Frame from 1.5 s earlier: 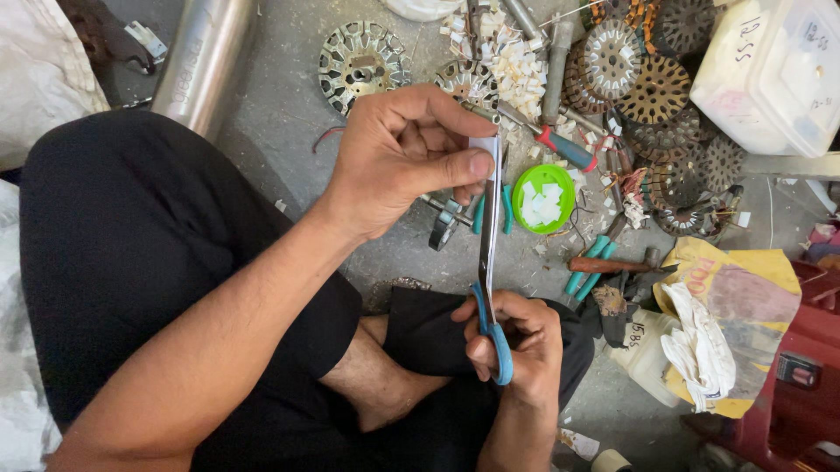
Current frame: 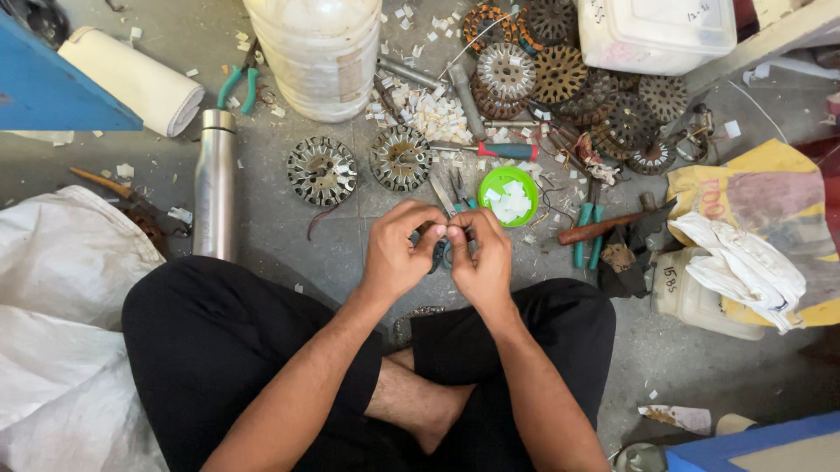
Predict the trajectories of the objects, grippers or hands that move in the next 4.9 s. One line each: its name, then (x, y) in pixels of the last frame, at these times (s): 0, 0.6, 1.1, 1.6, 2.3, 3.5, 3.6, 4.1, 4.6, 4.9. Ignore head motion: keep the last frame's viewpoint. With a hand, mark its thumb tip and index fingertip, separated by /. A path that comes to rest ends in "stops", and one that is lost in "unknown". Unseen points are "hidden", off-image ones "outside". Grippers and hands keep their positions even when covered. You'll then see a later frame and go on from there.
small white insulation paper piece: (446, 229) (452, 230) (457, 234) (454, 231) (455, 238) (463, 239) (462, 240) (459, 241) (450, 245) (451, 245)
left hand: (440, 227)/(440, 219) (444, 228)/(446, 218) (453, 231)/(452, 221) (442, 231)/(449, 224) (448, 238)/(446, 228) (455, 240)/(452, 234) (452, 241)/(450, 236) (454, 246)/(451, 238) (447, 250)/(442, 249) (443, 249)/(441, 246)
right hand: (454, 227)/(456, 227) (455, 237)/(463, 221) (463, 231)/(468, 228) (464, 237)/(467, 230) (461, 245)/(465, 232) (477, 238)/(480, 239) (475, 240)/(477, 238) (465, 239)/(469, 241) (455, 246)/(458, 244) (455, 248)/(455, 232)

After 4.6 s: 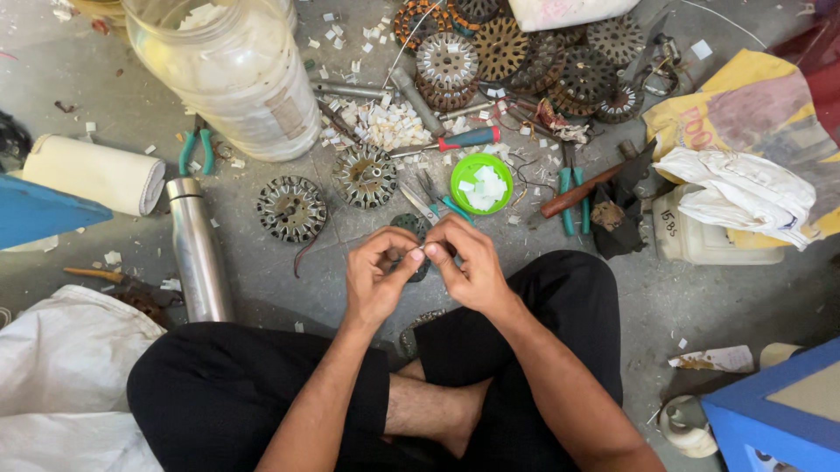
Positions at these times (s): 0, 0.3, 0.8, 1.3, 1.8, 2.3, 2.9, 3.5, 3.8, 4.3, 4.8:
small white insulation paper piece: (423, 248) (424, 247) (414, 234) (406, 238) (412, 240) hidden hidden hidden hidden hidden hidden
small white insulation paper piece: hidden hidden hidden hidden hidden hidden hidden hidden (488, 187) (432, 225) (429, 235)
dark fan stator with shaft: (409, 239) (409, 239) (414, 255) (411, 245) stops
left hand: (422, 252)/(417, 252) (417, 253)/(413, 251) (406, 227)/(399, 229) (396, 233)/(394, 230) (397, 231)/(394, 229) (396, 245)/(394, 231) (388, 240)/(395, 228) (397, 231)/(395, 223) (398, 229)/(396, 221) (420, 229)/(420, 213) (420, 231)/(424, 223)
right hand: (428, 248)/(430, 245) (431, 248)/(428, 233) (419, 239)/(418, 227) (416, 243)/(410, 235) (421, 243)/(419, 236) (415, 247)/(413, 241) (486, 194)/(495, 185) (493, 192)/(491, 187) (481, 197)/(488, 189) (444, 223)/(444, 214) (432, 231)/(436, 223)

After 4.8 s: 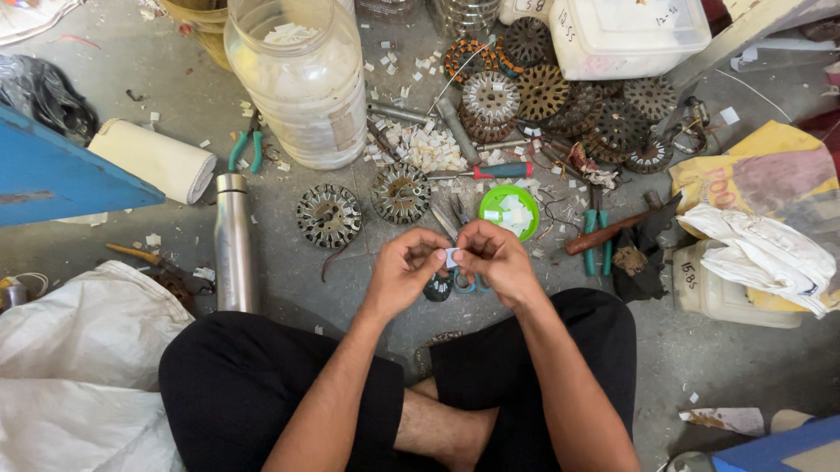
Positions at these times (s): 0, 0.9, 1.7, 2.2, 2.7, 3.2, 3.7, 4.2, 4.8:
blue-handled scissors: (457, 243) (457, 255) (425, 280) (418, 281) (418, 282) (419, 285) (424, 274) (436, 262) (424, 275)
small white insulation paper piece: (451, 257) (409, 228) (399, 218) (397, 216) (393, 219) (391, 221) (383, 224) (405, 224) (396, 237)
left hand: (444, 252)/(448, 246) (402, 227)/(404, 226) (399, 223)/(392, 208) (400, 221)/(394, 207) (393, 224)/(389, 208) (393, 226)/(389, 209) (387, 232)/(379, 202) (399, 222)/(403, 210) (394, 227)/(391, 219)
right hand: (455, 254)/(459, 247) (472, 274)/(484, 260) (470, 339)/(456, 329) (464, 340)/(455, 326) (465, 340)/(461, 327) (468, 341)/(465, 330) (469, 332)/(464, 320) (479, 322)/(464, 313) (468, 338)/(458, 322)

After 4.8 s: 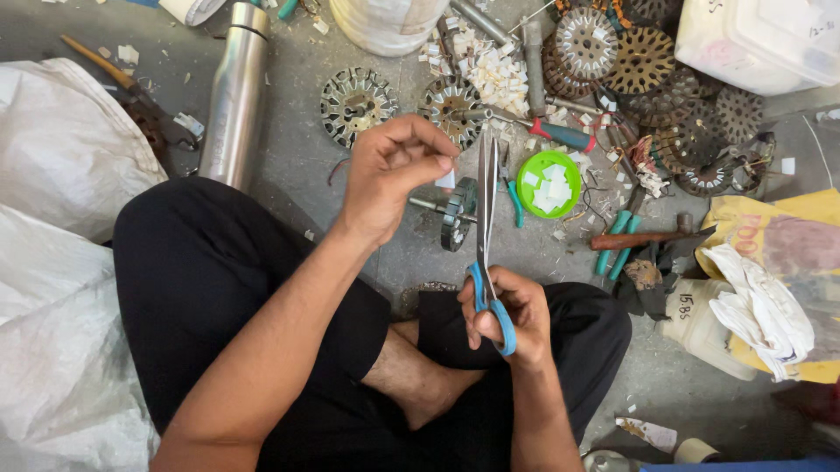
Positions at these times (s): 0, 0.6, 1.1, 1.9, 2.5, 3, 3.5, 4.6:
blue-handled scissors: (483, 244) (479, 247) (490, 246) (479, 247) (481, 246) (482, 247) (484, 248) (485, 216)
small white insulation paper piece: (445, 177) (462, 164) (474, 164) (458, 164) (460, 158) (460, 158) (461, 160) (478, 192)
left hand: (447, 163)/(449, 153) (464, 158)/(452, 103) (470, 169)/(475, 143) (460, 169)/(459, 148) (460, 166)/(457, 143) (460, 165)/(460, 142) (461, 166)/(459, 143) (471, 186)/(478, 165)
right hand: (482, 322)/(465, 296) (481, 326)/(462, 300) (492, 324)/(471, 296) (475, 321)/(467, 300) (472, 315)/(468, 295) (477, 317)/(472, 298) (478, 316)/(476, 300) (487, 240)/(492, 232)

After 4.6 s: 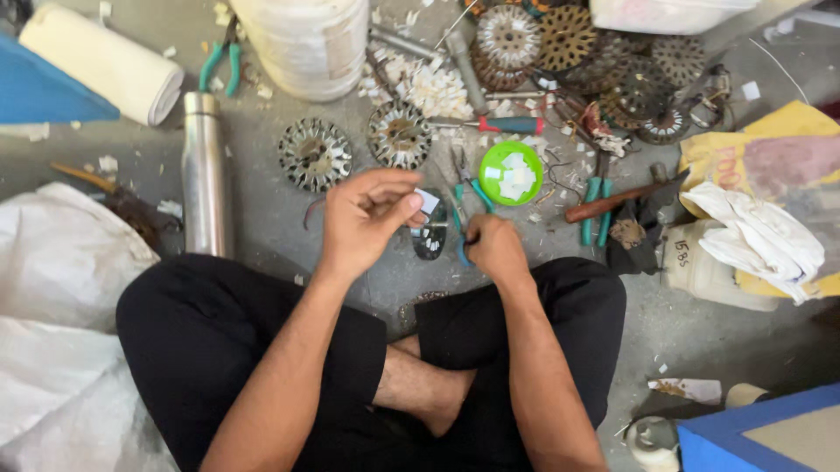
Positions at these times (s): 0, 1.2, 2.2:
small white insulation paper piece: (425, 202) (454, 216) (456, 235)
left hand: (416, 199)/(418, 179) (447, 221)/(444, 213) (451, 236)/(449, 229)
right hand: (471, 239)/(473, 230) (460, 227)/(456, 223) (463, 236)/(466, 231)

